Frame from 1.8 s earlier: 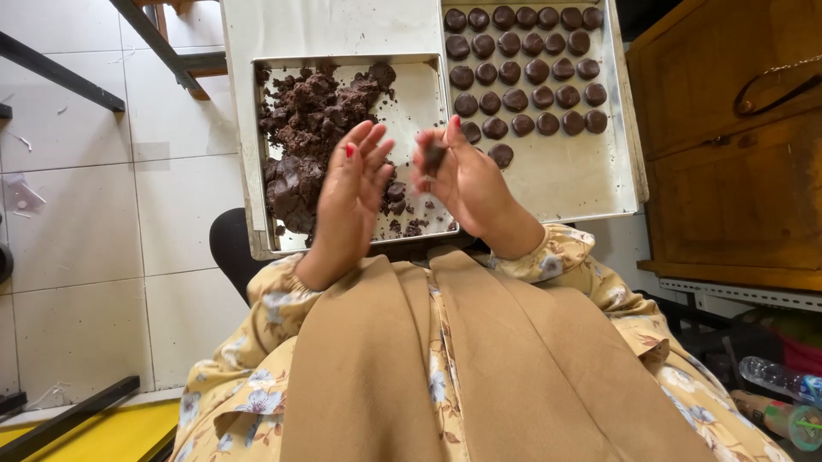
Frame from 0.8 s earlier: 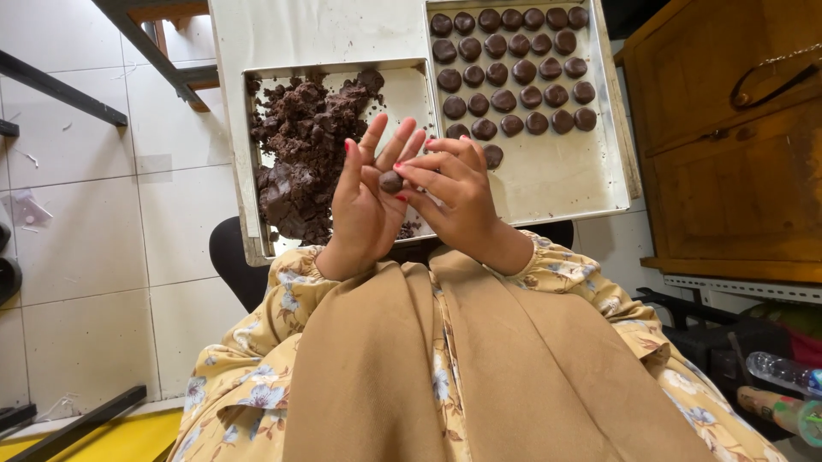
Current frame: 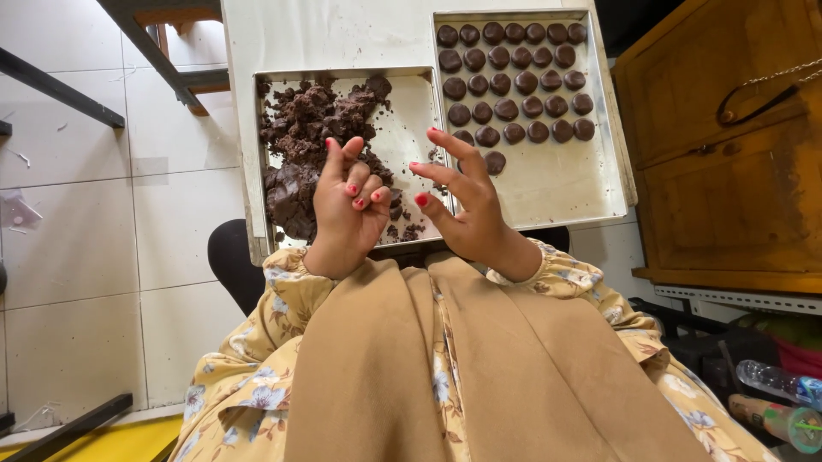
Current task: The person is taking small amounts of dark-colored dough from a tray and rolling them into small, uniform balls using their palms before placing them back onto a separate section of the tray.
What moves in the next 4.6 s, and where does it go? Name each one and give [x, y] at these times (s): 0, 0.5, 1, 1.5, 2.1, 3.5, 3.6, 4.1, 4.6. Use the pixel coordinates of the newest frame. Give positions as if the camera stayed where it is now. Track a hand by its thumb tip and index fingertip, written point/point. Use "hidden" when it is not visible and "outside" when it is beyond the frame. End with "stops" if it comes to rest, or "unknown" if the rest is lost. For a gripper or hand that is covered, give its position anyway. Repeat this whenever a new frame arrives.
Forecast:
small dark chocolate dough ball: [375, 202] [374, 210] [369, 204] [383, 201] [381, 198] hidden hidden [393, 176] [363, 190]
left hand: [325, 141]/[358, 143] [326, 140]/[383, 113] [324, 143]/[372, 123] [359, 147]/[374, 128] [339, 140]/[381, 127] [303, 148]/[352, 145] [303, 149]/[349, 144] [336, 148]/[379, 135] [322, 138]/[355, 122]
right hand: [421, 198]/[410, 168] [379, 217]/[369, 196] [372, 229]/[361, 192] [382, 218]/[382, 180] [380, 208]/[373, 183] [387, 228]/[378, 195] [387, 226]/[376, 195] [399, 190]/[395, 170] [385, 219]/[376, 178]

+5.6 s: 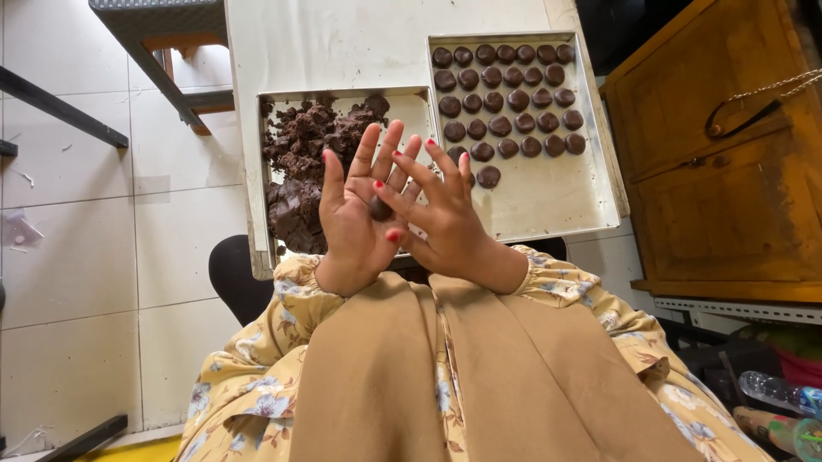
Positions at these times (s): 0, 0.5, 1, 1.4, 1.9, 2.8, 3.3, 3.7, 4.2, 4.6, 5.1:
small dark chocolate dough ball: [380, 208] [379, 209] [390, 211] [385, 220] [369, 214] [394, 203] [377, 225] [386, 224] [384, 212] stops
left hand: [320, 154]/[375, 127] [304, 150]/[368, 110] [301, 162]/[377, 114] [296, 164]/[367, 121] [294, 163]/[365, 120] [304, 166]/[372, 126] [306, 166]/[378, 122] [325, 157]/[402, 127] [312, 163]/[374, 122] [314, 161]/[381, 124] [326, 160]/[380, 126]
right hand: [386, 237]/[376, 187] [391, 246]/[376, 190] [402, 261]/[382, 206] [397, 224]/[384, 207] [393, 231]/[371, 211] [403, 211]/[395, 192] [402, 259]/[381, 223] [393, 232]/[387, 219] [404, 245]/[383, 209] [398, 236]/[376, 213] [403, 248]/[386, 196]

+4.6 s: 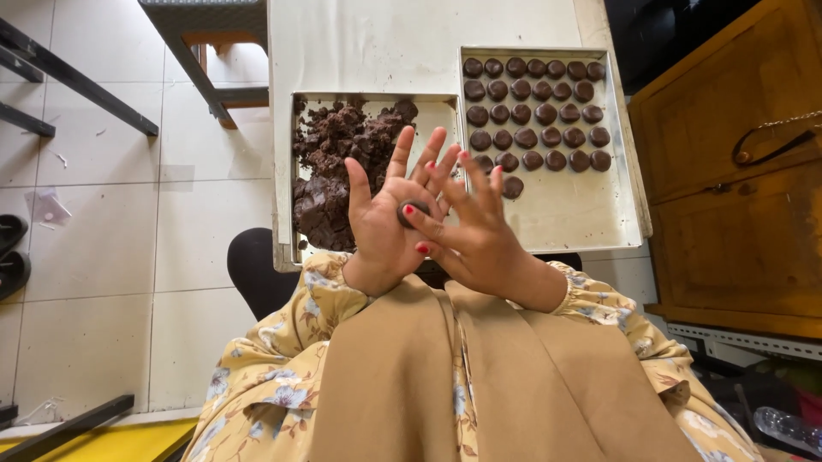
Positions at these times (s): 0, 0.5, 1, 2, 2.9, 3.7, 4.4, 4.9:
left hand: [347, 159]/[413, 129] [358, 159]/[413, 130] [370, 154]/[429, 133] [341, 164]/[408, 126] [336, 166]/[407, 121] [341, 168]/[407, 118] [322, 189]/[389, 126] [339, 165]/[420, 129]
right hand: [422, 239]/[403, 214] [426, 251]/[413, 199] [438, 208]/[435, 178] [424, 251]/[407, 209] [428, 249]/[421, 205] [425, 255]/[410, 215] [448, 265]/[422, 228] [432, 238]/[426, 207]

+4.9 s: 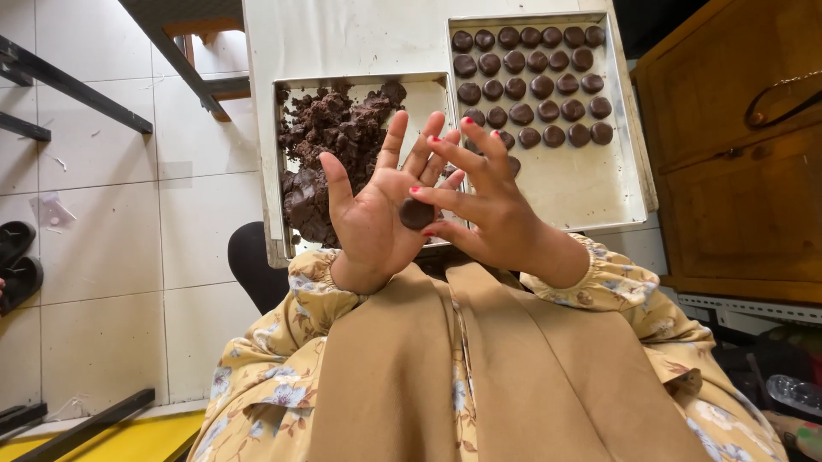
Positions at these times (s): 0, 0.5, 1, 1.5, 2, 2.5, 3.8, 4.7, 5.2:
small dark chocolate dough ball: [416, 213] [413, 226] [399, 223] [399, 219] [404, 226] [404, 225] [413, 226] [395, 216] [387, 212]
left hand: [323, 158]/[405, 114] [327, 155]/[409, 112] [306, 172]/[381, 110] [295, 189]/[367, 113] [303, 194]/[376, 111] [326, 158]/[417, 114] [333, 175]/[418, 119] [314, 173]/[389, 120] [292, 184]/[364, 110]
right hand: [424, 228]/[415, 197] [422, 237]/[412, 210] [418, 279]/[403, 206] [404, 265]/[379, 224] [404, 253]/[404, 206] [419, 252]/[400, 201] [424, 229]/[419, 211] [425, 228]/[411, 175] [402, 249]/[383, 201]

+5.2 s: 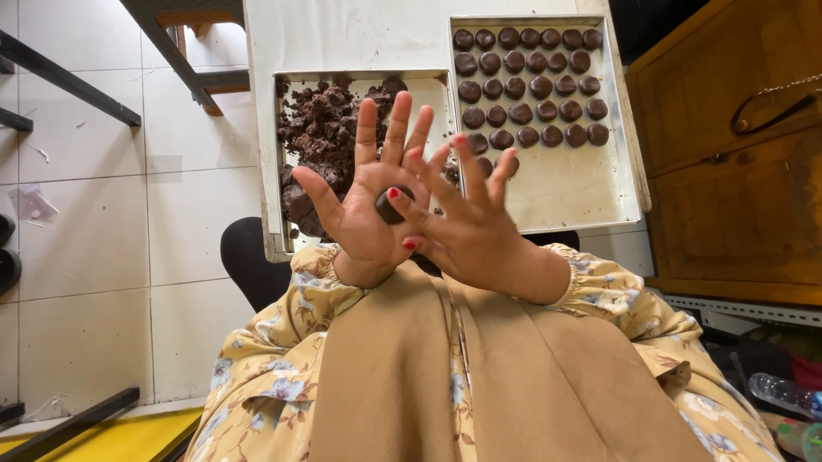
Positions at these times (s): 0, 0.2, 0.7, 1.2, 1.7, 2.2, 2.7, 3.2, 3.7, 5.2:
small dark chocolate dough ball: [393, 205] [398, 206] [403, 199] [410, 198] [499, 170] [535, 167] stops
left hand: [296, 175]/[370, 103] [318, 149]/[397, 107] [359, 138]/[425, 111] [367, 138]/[426, 112] [365, 157]/[427, 143] [302, 173]/[357, 153] [311, 202]/[299, 171] [274, 198]/[268, 166] [282, 190]/[272, 167] [289, 188]/[274, 166]
right hand: [406, 243]/[388, 195] [416, 216]/[410, 199] [413, 220]/[392, 193] [419, 223]/[421, 164] [485, 185]/[497, 158] [532, 174]/[540, 143] [423, 227]/[422, 174] [400, 207]/[390, 172] [356, 148]/[353, 108] [392, 184]/[382, 175]

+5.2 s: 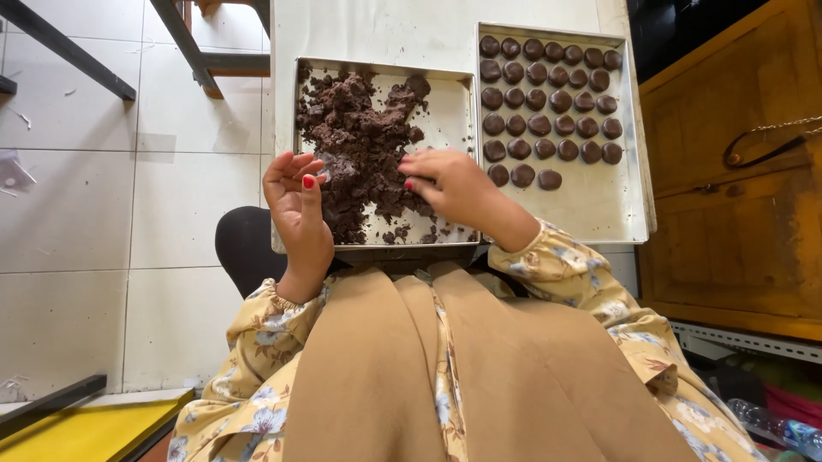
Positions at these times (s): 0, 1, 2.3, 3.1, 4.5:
rough lump of dark dough: [416, 87] [408, 107] [401, 141] [402, 137] [395, 160]
right hand: [407, 184]/[397, 174] [403, 117]/[400, 104] [392, 164]/[387, 148] [383, 196]/[386, 145] [381, 177]/[401, 161]

